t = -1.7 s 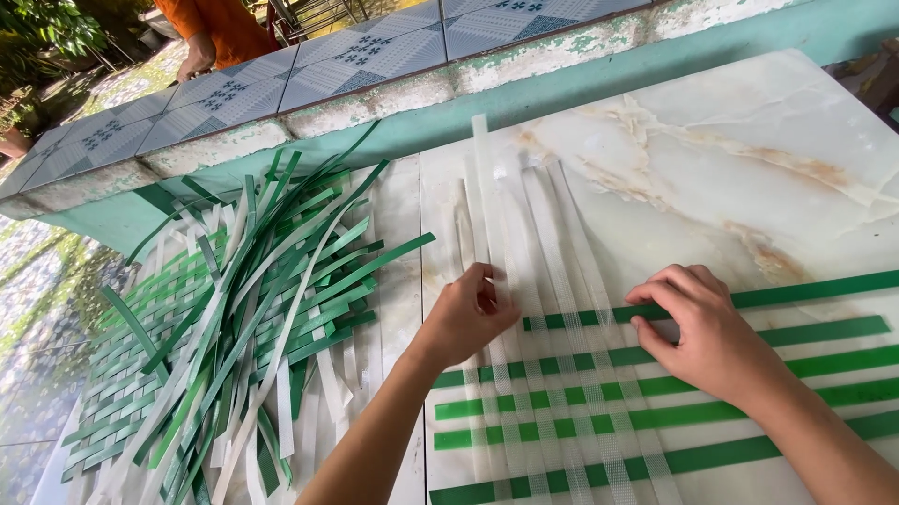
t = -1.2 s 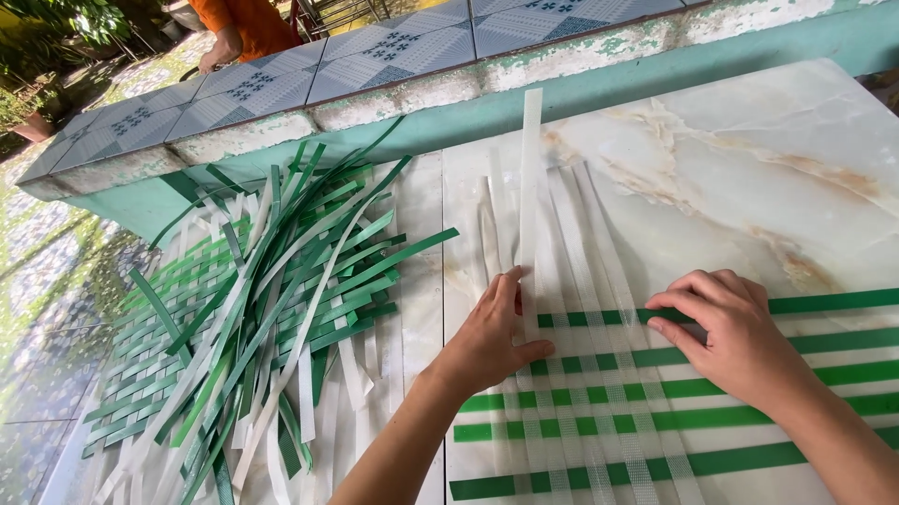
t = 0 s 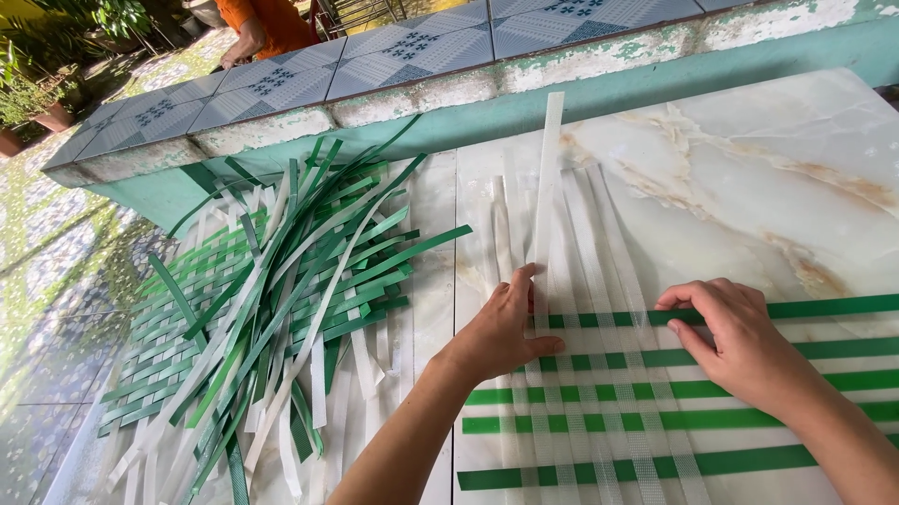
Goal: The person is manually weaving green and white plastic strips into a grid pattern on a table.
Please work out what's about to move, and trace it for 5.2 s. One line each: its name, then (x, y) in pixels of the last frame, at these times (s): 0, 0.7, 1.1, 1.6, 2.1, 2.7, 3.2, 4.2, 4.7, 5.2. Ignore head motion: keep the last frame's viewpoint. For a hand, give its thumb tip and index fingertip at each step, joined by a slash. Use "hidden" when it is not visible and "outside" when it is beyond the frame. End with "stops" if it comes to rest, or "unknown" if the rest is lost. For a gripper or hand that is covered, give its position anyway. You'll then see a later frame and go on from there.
long white plastic strip: (541, 281) (541, 285) (540, 284) (540, 283) (540, 284) (531, 292) (538, 302) stops
left hand: (563, 348)/(542, 270) (563, 348)/(541, 273) (564, 347)/(539, 273) (563, 350)/(539, 275) (562, 348)/(543, 276) (561, 349)/(519, 255) (494, 299)/(484, 261) (511, 284)/(502, 287) (490, 311)/(494, 303) (498, 326)/(509, 293)

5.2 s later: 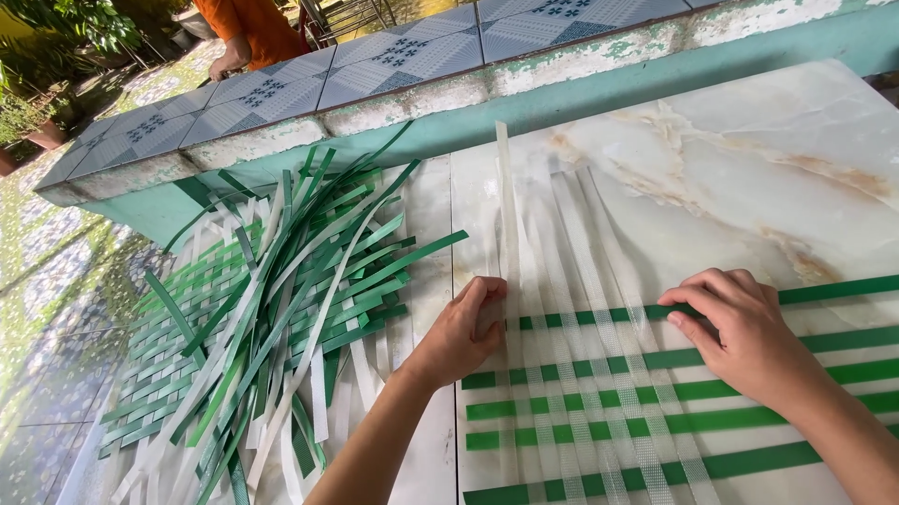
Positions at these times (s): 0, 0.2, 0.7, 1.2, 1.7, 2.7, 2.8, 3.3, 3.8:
dark green plastic strip: (723, 306) (712, 305) (706, 306) (706, 306) (702, 310) (701, 309) (698, 309) (696, 310) (682, 310)
translucent white plastic strip: (511, 292) (509, 292) (513, 292) (511, 297) (507, 304) stops
left hand: (495, 329)/(505, 296) (493, 329)/(503, 296) (491, 330)/(508, 291) (491, 327)/(506, 299) (491, 332)/(506, 294) (497, 369)/(488, 294) (502, 401)/(487, 299) (512, 391)/(494, 320) outside/(511, 417)
right hand: (677, 322)/(663, 309) (674, 323)/(660, 307) (677, 321)/(662, 314) (674, 321)/(662, 311) (688, 320)/(646, 317) (675, 323)/(652, 312) (681, 323)/(670, 308) (684, 323)/(650, 315) (683, 320)/(658, 308)

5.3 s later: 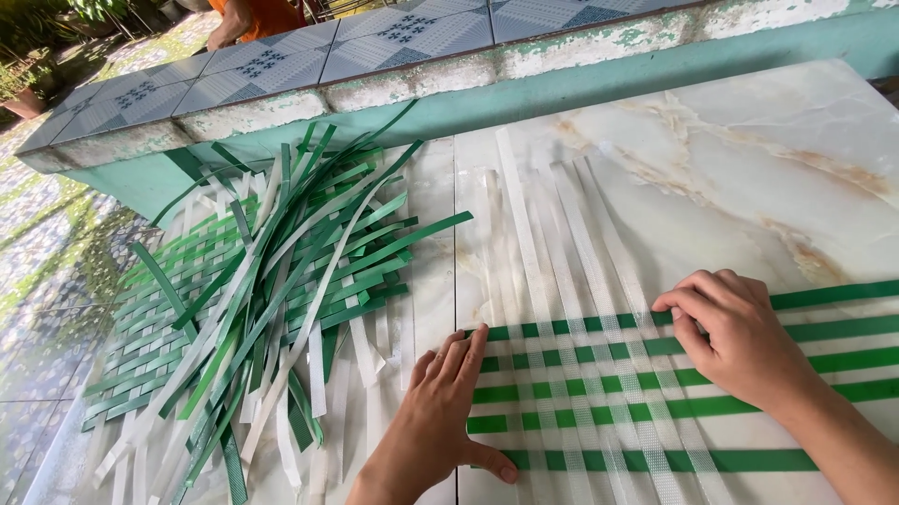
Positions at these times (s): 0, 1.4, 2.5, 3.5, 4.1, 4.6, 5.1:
left hand: (524, 477)/(486, 330) (516, 465)/(480, 333) (514, 474)/(468, 314) (503, 467)/(482, 311) (502, 472)/(496, 313) (503, 470)/(500, 310) (501, 468)/(504, 320)
right hand: (681, 317)/(661, 317) (717, 452)/(672, 301) (719, 452)/(670, 298) (707, 446)/(652, 291) (706, 462)/(644, 302) (703, 462)/(640, 301) (707, 459)/(641, 309)

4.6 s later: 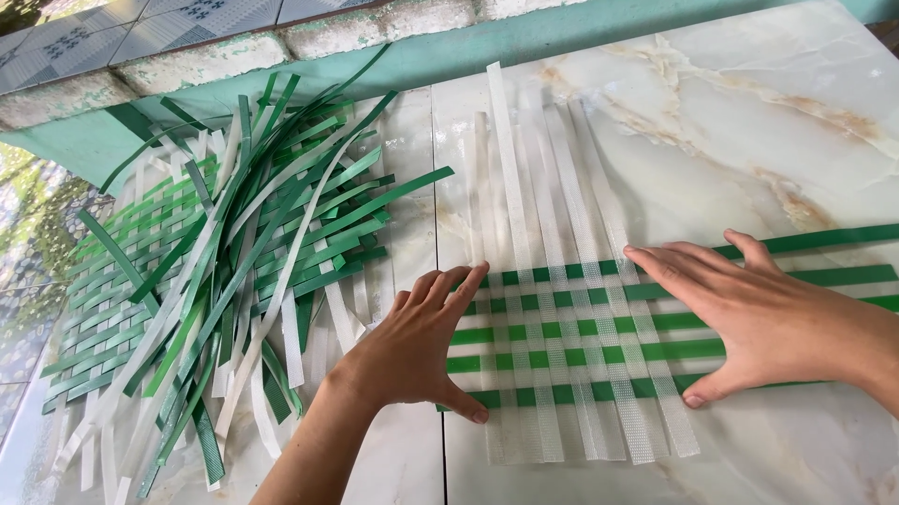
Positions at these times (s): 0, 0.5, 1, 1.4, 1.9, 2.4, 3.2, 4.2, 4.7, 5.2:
green and white woven strip grid: (587, 328) (588, 332) (592, 328) (605, 321) (609, 321) (597, 326) stops
left hand: (488, 427)/(482, 265) (486, 425)/(487, 276) (490, 419)/(487, 286) (495, 420)/(488, 276) (497, 417)/(490, 272) (496, 413)/(487, 277) (498, 429)/(485, 285) (497, 421)/(483, 281) stops
right hand: (684, 408)/(627, 252) (688, 405)/(628, 260) (696, 398)/(636, 260) (714, 393)/(659, 242) (714, 394)/(666, 242) (696, 403)/(645, 253) (698, 410)/(645, 250) (694, 406)/(641, 253) (691, 409)/(628, 250) (695, 415)/(626, 249)

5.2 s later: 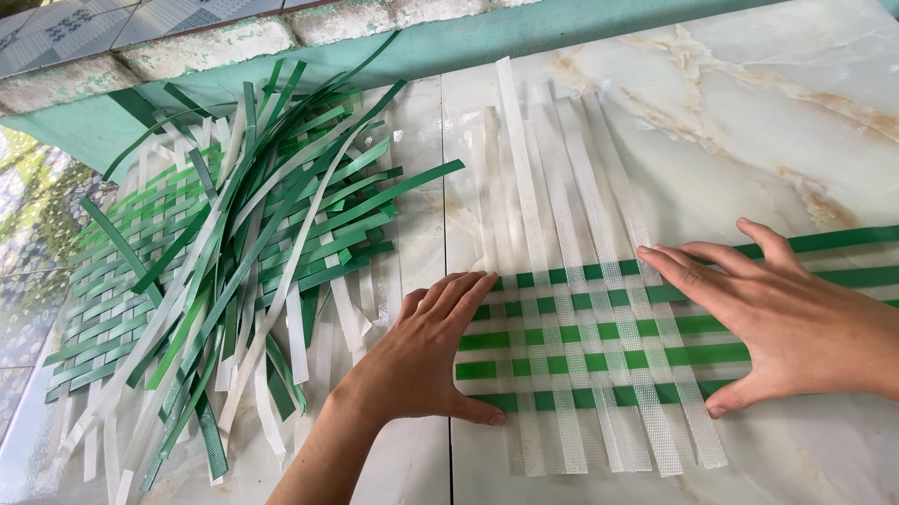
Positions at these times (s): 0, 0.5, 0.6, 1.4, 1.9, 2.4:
right hand: (708, 423)/(643, 251) (711, 424)/(650, 250) (712, 423)/(648, 248) (709, 429)/(647, 252) (711, 431)/(651, 252) (722, 422)/(661, 245)

